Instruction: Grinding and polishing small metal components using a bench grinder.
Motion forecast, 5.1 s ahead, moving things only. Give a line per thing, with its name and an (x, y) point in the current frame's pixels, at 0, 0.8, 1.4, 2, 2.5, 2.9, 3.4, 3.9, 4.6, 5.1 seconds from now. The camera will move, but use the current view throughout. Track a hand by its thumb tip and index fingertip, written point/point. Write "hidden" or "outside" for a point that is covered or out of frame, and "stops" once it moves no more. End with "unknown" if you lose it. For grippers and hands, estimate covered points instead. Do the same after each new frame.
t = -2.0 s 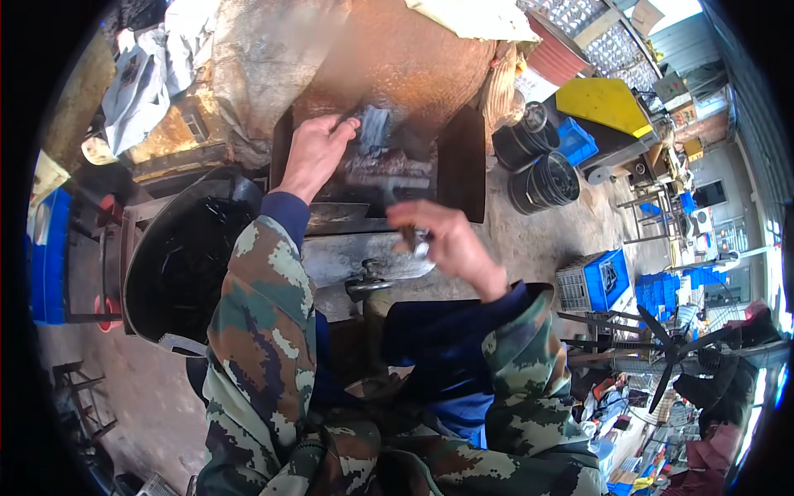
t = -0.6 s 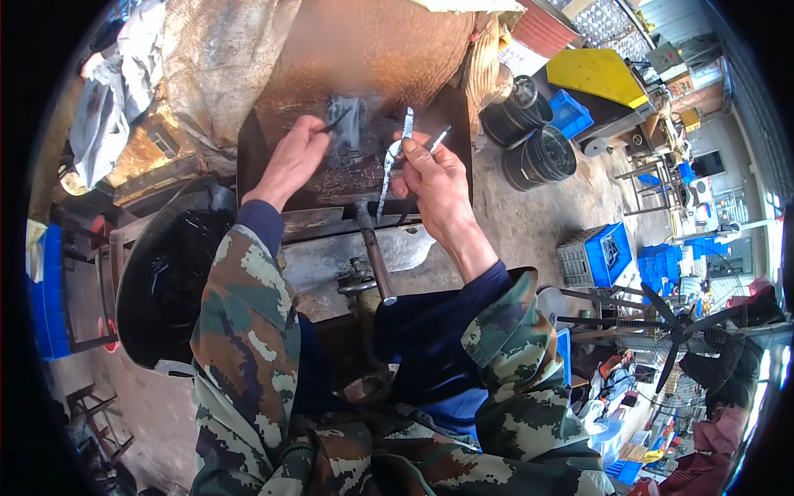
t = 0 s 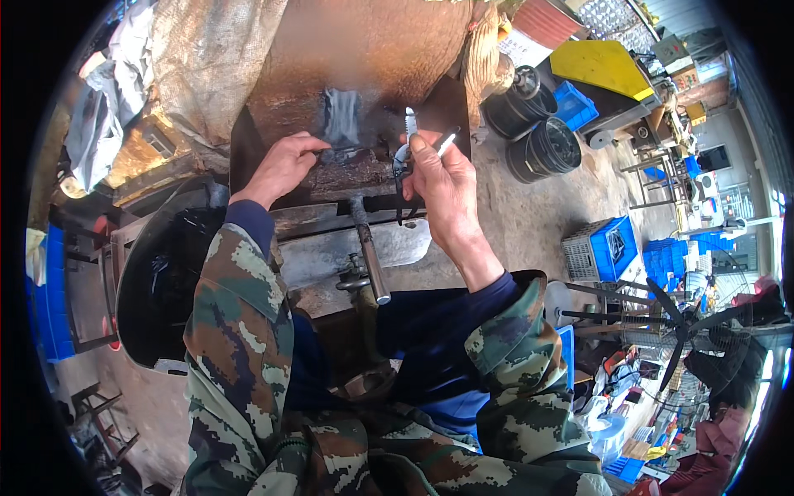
metal lever handle of the grinding fixture: (371, 257) (364, 250) (391, 117) (388, 48) (381, 51) (377, 43) (366, 54) stops
bunch of steel plier halves: (414, 151) (384, 263) (434, 99) (417, 24) (409, 25) (400, 20) (392, 25) (400, 18) (403, 19) (396, 21)
left hand: (312, 157)/(326, 148) (280, 137)/(281, 131) (309, 94)/(309, 90) (319, 98)/(322, 98) (313, 102)/(318, 101) (197, 210)/(196, 206) (212, 234)/(207, 225) (198, 254)/(193, 256) (243, 293)/(234, 297) (194, 276)/(190, 277)
right hand: (417, 140)/(404, 140) (391, 271)/(363, 253) (391, 94)/(396, 90) (380, 30)/(387, 34) (379, 27)/(387, 32) (364, 26)/(375, 26) (363, 27)/(369, 35) (367, 27)/(377, 21) (368, 26)/(377, 25) (366, 27)/(377, 15)

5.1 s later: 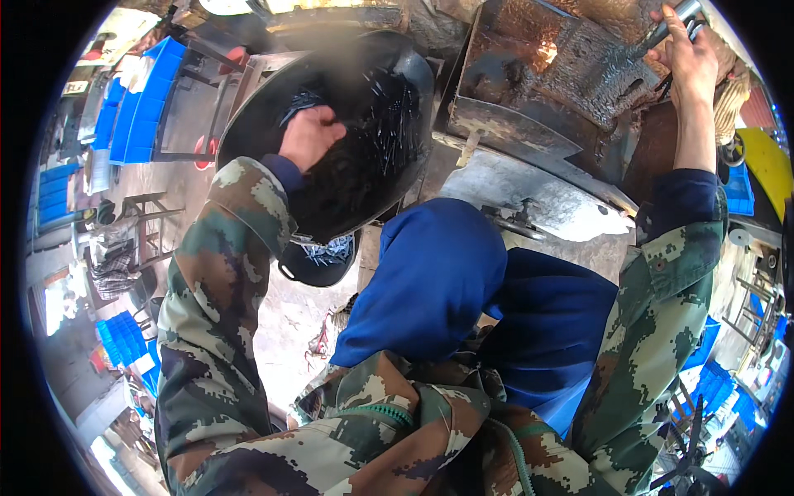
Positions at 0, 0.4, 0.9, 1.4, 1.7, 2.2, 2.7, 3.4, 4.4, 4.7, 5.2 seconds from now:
metal lever handle of the grinding fixture: (659, 33) (662, 33) (663, 39) (666, 36) (668, 32) (679, 25) (670, 25) (665, 30) (594, 238) stops
bunch of steel plier halves: (693, 29) (695, 32) (696, 34) (697, 31) (690, 31) (683, 33) (686, 30) (683, 30) (615, 221) (677, 162) (687, 150)
dark steel plier half: hidden hidden hidden (401, 56) (494, 2) (648, 12) (615, 16) outside (569, 68) (572, 74) (577, 79)
dark steel plier half: hidden hidden hidden (373, 74) (458, 1) (620, 11) outside outside hidden hidden hidden
left hand: (343, 130)/(336, 129) (361, 110)/(353, 107) (386, 114)/(386, 118) (384, 67)/(388, 75) (461, 13)/(467, 28) (632, 22)/(637, 27) (593, 16)/(604, 34) (607, 5)/(605, 13) (564, 74)/(554, 69) (562, 76)/(556, 73) (645, 103)/(636, 118)
right hand: (668, 11)/(673, 7) (672, 11)/(669, 21) (672, 11)/(668, 19) (674, 12)/(670, 18) (662, 11)/(661, 18) (661, 10)/(658, 15) (660, 9)/(658, 12) (659, 8)/(658, 11) (599, 227)/(591, 202) (656, 144)/(646, 135) (670, 124)/(663, 113)

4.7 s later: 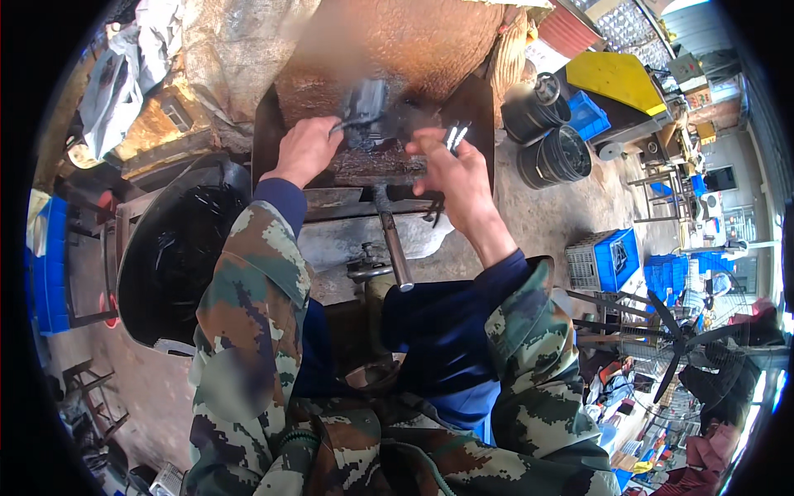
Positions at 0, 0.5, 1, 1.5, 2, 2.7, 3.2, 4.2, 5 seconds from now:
bunch of steel plier halves: (452, 141) (450, 127) (462, 133) (465, 137) (479, 137) (402, 165) (466, 166) (468, 182) (545, 253)
steel plier half: hidden (414, 116) (426, 132) (425, 137) (432, 130) (433, 126) (433, 122) (429, 99) (495, 117)
dark steel plier half: (347, 124) (355, 125) (362, 125) (364, 132) hidden hidden (392, 90) (389, 85) (480, 38)
dark steel plier half: hidden hidden hidden hidden hidden hidden (347, 66) (322, 104) (255, 105)
left hand: (338, 131)/(336, 130) (390, 118)/(395, 133) (341, 131)/(344, 128) (342, 137)/(351, 131) (376, 107)/(389, 101) (402, 128)/(400, 129) (366, 89)/(394, 86) (370, 106)/(382, 112) (400, 96)/(431, 120)
right hand: (423, 141)/(415, 139) (422, 118)/(416, 113) (437, 122)/(428, 127) (445, 122)/(432, 128) (457, 124)/(444, 126) (392, 174)/(387, 161) (443, 164)/(430, 156) (416, 169)/(394, 181) (482, 217)/(434, 213)

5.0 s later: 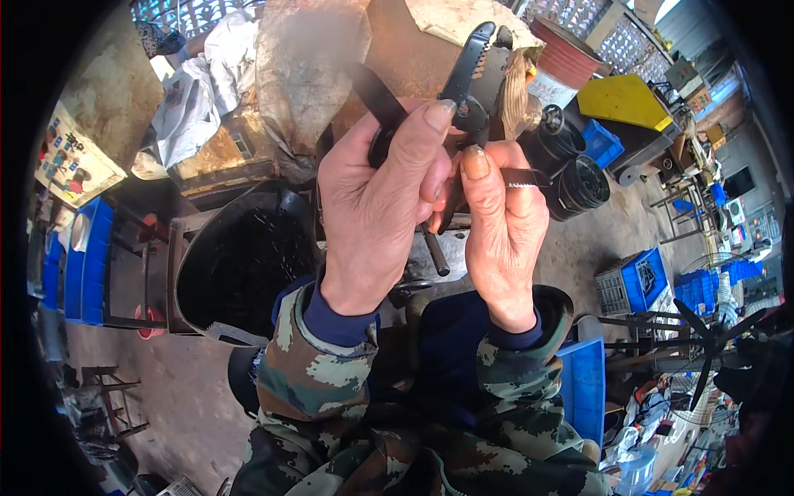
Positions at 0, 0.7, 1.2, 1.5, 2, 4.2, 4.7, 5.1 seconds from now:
metal lever handle of the grinding fixture: (434, 250) (434, 250) (434, 250) hidden hidden (439, 218) (425, 218) (414, 218)
bunch of steel plier halves: (511, 180) (514, 185) (502, 193) hidden hidden hidden hidden hidden
steel plier half: (473, 118) (482, 132) (472, 139) hidden hidden hidden hidden hidden
dark steel plier half: (457, 87) (472, 103) (462, 115) hidden hidden hidden hidden hidden
dark steel plier half: (382, 109) (404, 122) (391, 134) hidden hidden hidden hidden hidden
left hand: (434, 106)/(445, 120) (453, 120)/(460, 133) (452, 133)/(455, 141) (396, 136)/(412, 136) (382, 138)/(387, 135) unknown
right hand: (471, 157)/(453, 170) (476, 163)/(459, 176) (471, 174)/(461, 185) (441, 173)/(453, 173) (430, 176)/(442, 169) (414, 231)/(416, 231) (392, 239)/(395, 234) (407, 238)/(406, 233)

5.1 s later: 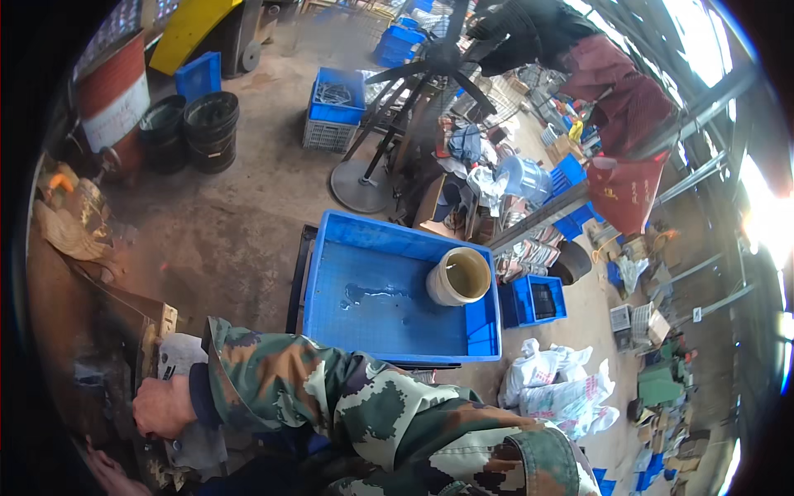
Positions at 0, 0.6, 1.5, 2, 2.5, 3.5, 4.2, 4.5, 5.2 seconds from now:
metal lever handle of the grinding fixture: (147, 421) (151, 426) (141, 443) (161, 430) (157, 427) (143, 423) hidden hidden hidden
bunch of steel plier halves: hidden hidden hidden (172, 430) (178, 434) (153, 422) hidden hidden hidden
right hand: (160, 435)/(157, 432) (166, 431)/(157, 430) (159, 440)/(140, 433) (181, 438)/(158, 432) (187, 438)/(167, 434) (158, 437)/(138, 424) unknown

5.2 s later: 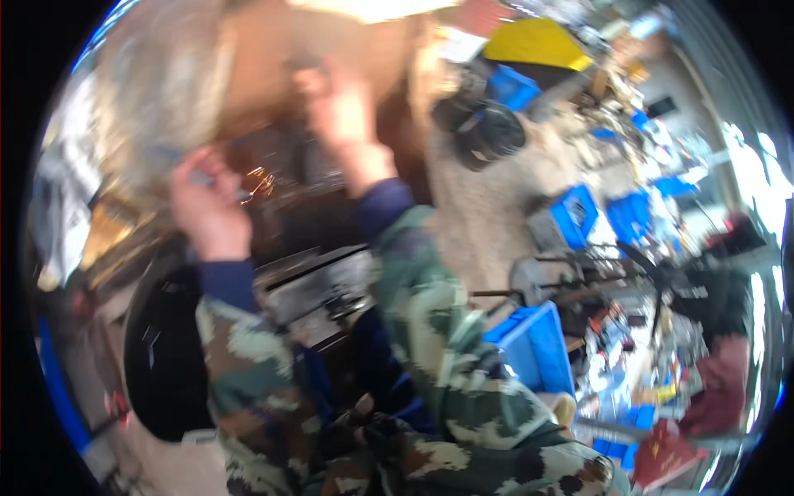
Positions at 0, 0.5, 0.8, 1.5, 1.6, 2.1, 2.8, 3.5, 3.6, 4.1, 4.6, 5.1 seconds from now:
metal lever handle of the grinding fixture: (308, 93) (312, 63) (313, 63) (316, 64) (317, 63) (311, 62) (310, 61) (319, 66) (317, 65) stops
dark steel plier half: (192, 171) (207, 166) (217, 164) (219, 165) (220, 164) (213, 164) (213, 165) (217, 164) (216, 163) (222, 161) (255, 140) (251, 138)
left hand: (206, 146)/(208, 151) (213, 152)/(221, 153) (218, 153)/(227, 153) (219, 153)/(230, 152) (218, 153)/(229, 153) (216, 154)/(224, 154) (218, 152)/(225, 153) (216, 153)/(228, 153) (215, 153)/(227, 153) (225, 150)/(236, 151) (262, 148)/(272, 149) (263, 143)/(269, 145)
right hand: (314, 70)/(325, 64) (306, 76)/(323, 58) stops

